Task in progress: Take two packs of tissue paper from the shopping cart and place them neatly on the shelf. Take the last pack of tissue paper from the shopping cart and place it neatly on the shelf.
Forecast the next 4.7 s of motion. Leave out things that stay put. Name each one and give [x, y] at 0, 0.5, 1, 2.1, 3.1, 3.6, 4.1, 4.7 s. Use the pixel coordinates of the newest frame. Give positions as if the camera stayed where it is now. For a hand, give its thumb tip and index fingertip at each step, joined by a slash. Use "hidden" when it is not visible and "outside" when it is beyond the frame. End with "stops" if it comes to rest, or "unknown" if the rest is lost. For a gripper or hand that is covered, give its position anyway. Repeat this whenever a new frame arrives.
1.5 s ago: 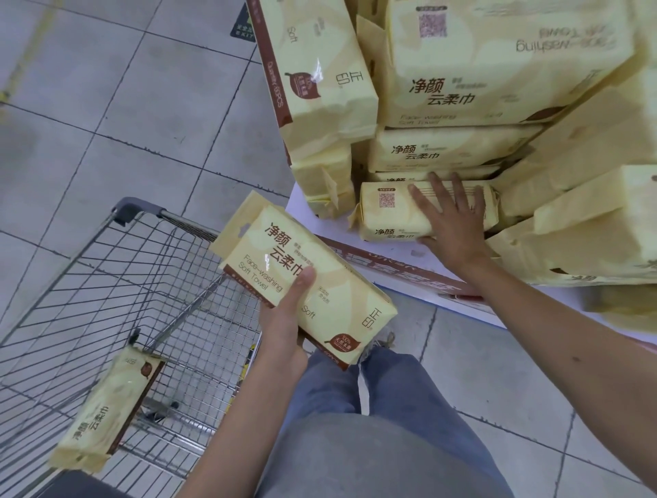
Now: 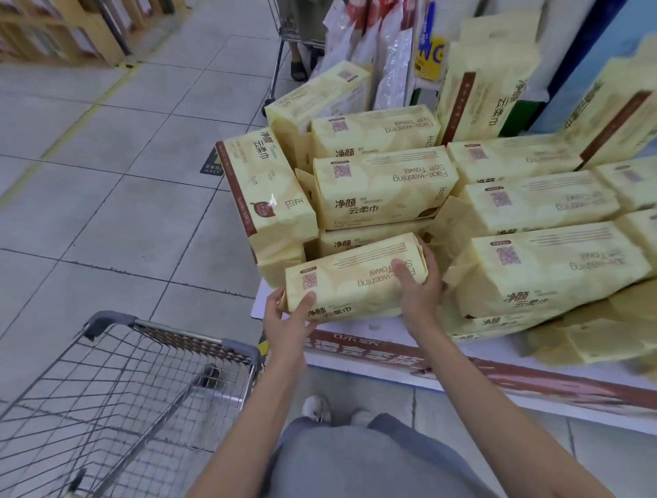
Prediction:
yellow soft towel pack: [356, 277] [374, 267] [376, 268] [369, 287] stops
left hand: [312, 294]/[293, 286] [339, 274]/[316, 258] [338, 280]/[308, 274] outside outside outside outside outside
right hand: [390, 259]/[411, 237] [416, 254]/[427, 269] [384, 289]/[408, 280] outside outside outside outside outside

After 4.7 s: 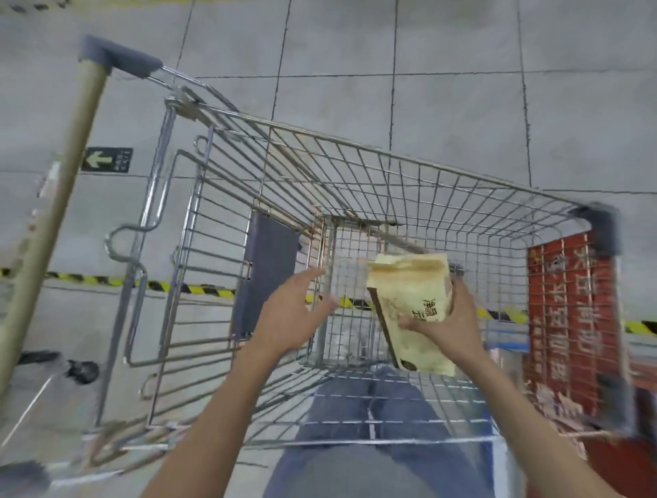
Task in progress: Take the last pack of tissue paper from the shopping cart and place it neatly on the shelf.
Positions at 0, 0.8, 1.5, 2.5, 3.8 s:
yellow soft towel pack: [413, 313] [488, 428] outside outside outside
left hand: [336, 293]/[323, 263] [353, 443]/[354, 388] outside outside outside
right hand: [391, 323]/[430, 274] outside/[504, 469] outside unknown

